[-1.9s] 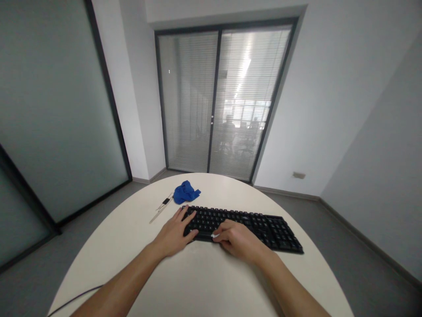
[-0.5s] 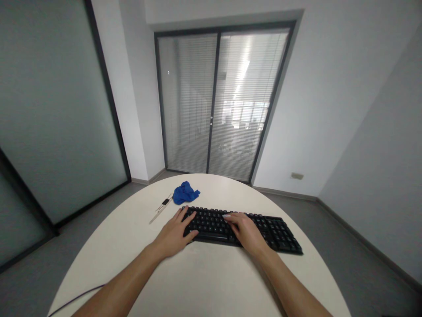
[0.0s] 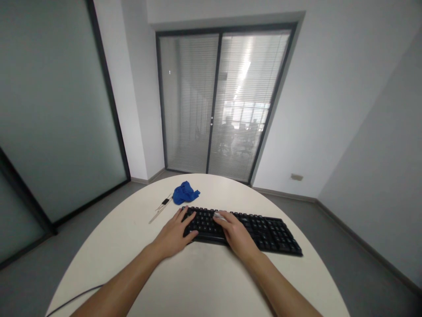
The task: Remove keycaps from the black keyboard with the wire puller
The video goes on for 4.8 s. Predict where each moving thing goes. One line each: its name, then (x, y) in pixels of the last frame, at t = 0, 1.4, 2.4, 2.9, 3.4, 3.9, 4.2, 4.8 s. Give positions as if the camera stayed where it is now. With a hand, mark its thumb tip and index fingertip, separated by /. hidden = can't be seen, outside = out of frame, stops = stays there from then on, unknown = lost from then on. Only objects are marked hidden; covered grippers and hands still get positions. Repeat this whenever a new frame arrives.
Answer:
black keyboard: (238, 230) (238, 230) (237, 229) (228, 230) (225, 228) stops
white wipe: (218, 216) (235, 214) (233, 215) (226, 215) (221, 227) (229, 225) stops
thin long-handled brush: (158, 213) (158, 213) (158, 213) (158, 213) (158, 213) (158, 213) (158, 213) (165, 206)
left hand: (196, 232)/(195, 212) (197, 231)/(195, 213) (197, 239)/(197, 211) (206, 244)/(206, 217) (208, 241)/(204, 215) (205, 234)/(204, 215) (204, 231)/(202, 213) (169, 208)/(169, 210)
right hand: (223, 225)/(211, 219) (242, 214)/(236, 209) (235, 219)/(230, 213) (229, 225)/(220, 215) (223, 240)/(214, 241) (232, 234)/(223, 222) (229, 239)/(221, 222) (232, 238)/(223, 223)

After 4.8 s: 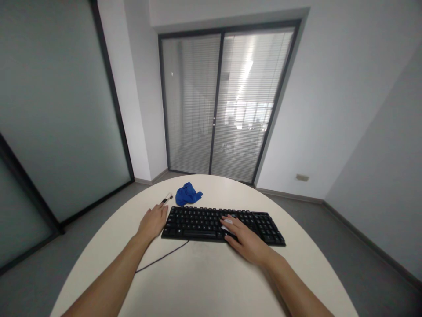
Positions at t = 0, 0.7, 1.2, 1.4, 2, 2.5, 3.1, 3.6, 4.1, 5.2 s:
white wipe: (226, 224) (223, 223) (219, 231) (213, 238) (225, 235) (224, 218) (223, 216) (225, 222) (228, 215) (225, 210)
thin long-handled brush: (164, 204) (153, 209) stops
left hand: (167, 207)/(168, 208) (185, 211)/(185, 204) (194, 225)/(194, 211) stops
right hand: (228, 237)/(220, 221) (224, 236)/(216, 221) (222, 234)/(214, 230) (218, 243)/(207, 237) (234, 238)/(224, 239) (231, 228)/(220, 223) (231, 226)/(219, 222) (235, 232)/(222, 230) (237, 227)/(224, 217) (223, 222)/(219, 211)

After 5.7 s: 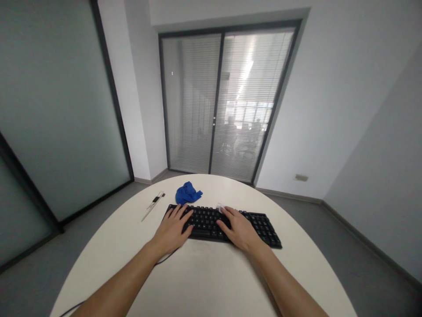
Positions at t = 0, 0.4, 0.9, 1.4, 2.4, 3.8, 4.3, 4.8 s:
white wipe: (220, 209) (221, 208) (228, 206) (226, 208) (237, 211) (244, 237) (231, 236) (253, 233)
left hand: (191, 226)/(194, 211) (192, 226)/(194, 211) (192, 225)/(194, 211) (192, 226)/(194, 211) (194, 228)/(194, 211) (197, 234)/(193, 210) unknown
right hand: (220, 220)/(220, 208) (225, 220)/(221, 212) (230, 214)/(228, 209) (231, 217)/(227, 214) (242, 217)/(235, 213) (250, 239)/(238, 237) (237, 239)/(228, 238) (263, 242)/(257, 243)

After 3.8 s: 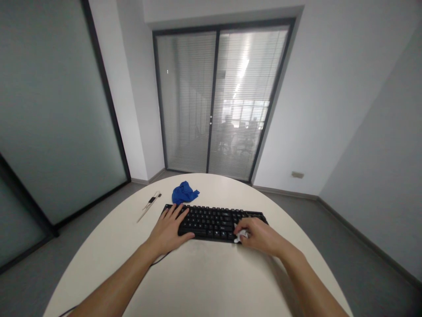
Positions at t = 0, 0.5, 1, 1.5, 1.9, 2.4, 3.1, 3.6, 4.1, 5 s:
white wipe: (241, 235) (228, 234) (250, 231) (250, 217) (252, 221) (250, 223) (246, 214) (257, 214) (261, 229) (264, 209)
right hand: (246, 237)/(235, 235) (233, 237)/(224, 237) (259, 239)/(254, 240) (257, 221)/(247, 215) (263, 229)/(250, 228) (260, 226)/(251, 225) (254, 221)/(245, 211) (264, 220)/(255, 213) (272, 236)/(264, 232) (267, 215)/(260, 211)

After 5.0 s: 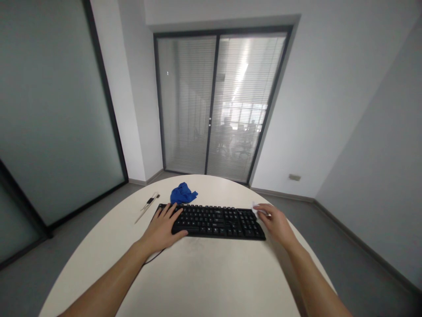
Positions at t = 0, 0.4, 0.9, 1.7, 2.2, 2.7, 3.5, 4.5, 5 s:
black keyboard: (207, 221) (207, 221) (206, 221) (206, 221) (206, 221) (206, 221) (209, 226) (217, 231) (221, 235)
white wipe: (256, 208) (260, 212) (259, 210) (252, 202) stops
wire keycap puller with black handle: (150, 201) (150, 201) (150, 201) (150, 201) (150, 201) (147, 200) (145, 202) (180, 203) (188, 205)
right hand: (259, 213)/(253, 210) (267, 214)/(265, 212) (262, 217)/(255, 208) (255, 205)/(255, 197) (236, 202)/(234, 197) (216, 217)/(217, 208) (223, 216)/(223, 210) (214, 218)/(215, 209) (207, 212)/(210, 213)

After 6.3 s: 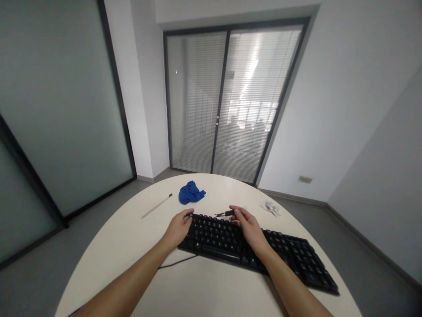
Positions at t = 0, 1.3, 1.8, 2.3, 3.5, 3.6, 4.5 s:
wire keycap puller with black handle: (229, 213) (210, 209) (210, 210) (209, 210) (209, 210) (209, 210) (202, 210)
blue cloth: (191, 193) (194, 191) (190, 189) (152, 186) (151, 194) (151, 194) (149, 198)
left hand: (192, 218)/(195, 210) (196, 200)/(196, 197) (182, 191)/(186, 189) (148, 189)/(151, 186) (146, 183)/(143, 185) unknown
right hand: (236, 209)/(229, 209) (216, 203)/(211, 205) (215, 202)/(210, 206) (215, 203)/(210, 206) (215, 203)/(209, 206) (215, 203)/(209, 206) (208, 206)/(203, 207)

